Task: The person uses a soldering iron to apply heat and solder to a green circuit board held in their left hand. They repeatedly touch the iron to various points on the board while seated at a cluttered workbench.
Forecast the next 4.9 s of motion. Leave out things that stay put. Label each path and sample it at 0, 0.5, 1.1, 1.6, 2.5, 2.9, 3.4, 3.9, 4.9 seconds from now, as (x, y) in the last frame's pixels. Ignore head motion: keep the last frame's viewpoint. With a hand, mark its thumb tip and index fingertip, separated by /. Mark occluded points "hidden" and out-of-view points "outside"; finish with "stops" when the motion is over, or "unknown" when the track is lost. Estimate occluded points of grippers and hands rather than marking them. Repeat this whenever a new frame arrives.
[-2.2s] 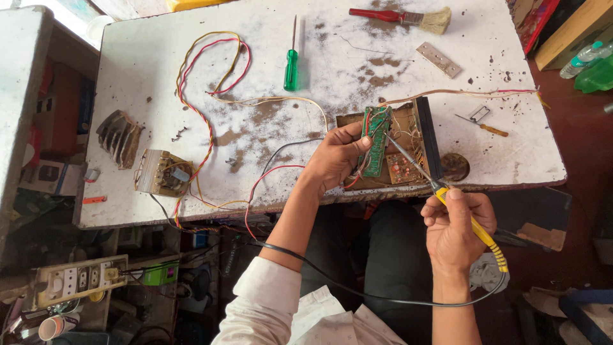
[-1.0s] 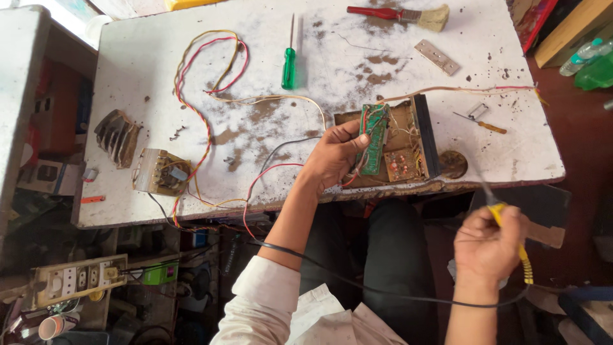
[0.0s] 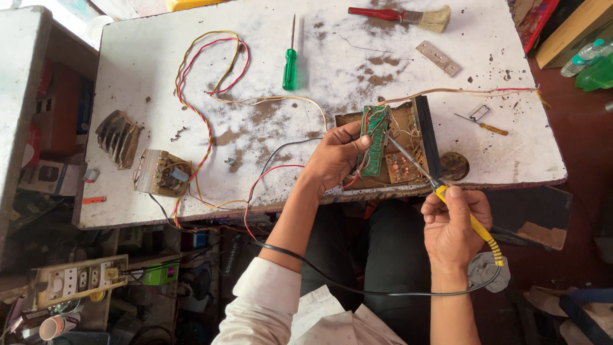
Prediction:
yellow-handled soldering iron: (443, 195) (438, 197) (500, 209) (445, 195) (444, 194) (441, 196) (505, 210) (448, 195) (443, 198)
right hand: (454, 190)/(455, 196) (446, 192)/(446, 196) (520, 206)/(506, 217) (456, 190)/(457, 196) (455, 190)/(454, 197) (450, 191)/(450, 196) (528, 206)/(514, 213) (459, 192)/(461, 197) (453, 193)/(455, 200)

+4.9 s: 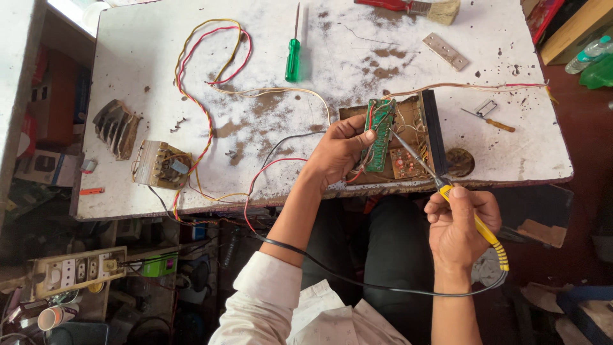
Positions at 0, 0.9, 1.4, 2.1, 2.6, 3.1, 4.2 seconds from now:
right hand: (459, 190)/(460, 197) (454, 195)/(456, 199) (458, 191)/(457, 199) (458, 190)/(457, 199) (458, 190)/(459, 199) (448, 198)/(449, 201) (472, 198)/(474, 204)

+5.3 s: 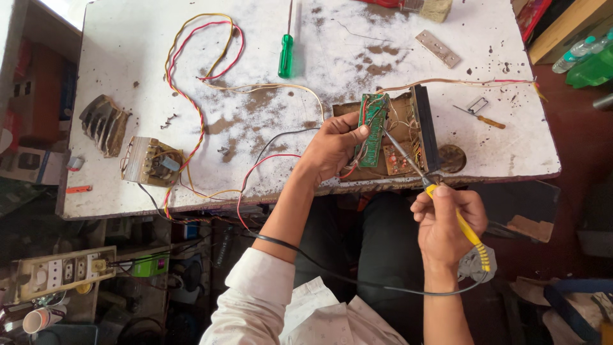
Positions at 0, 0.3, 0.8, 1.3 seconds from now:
yellow-handled soldering iron: (435, 194) (460, 205) (468, 203) (441, 190)
right hand: (443, 189)/(443, 195) (477, 203)/(478, 211) (483, 202)/(484, 207) (451, 186)/(451, 192)

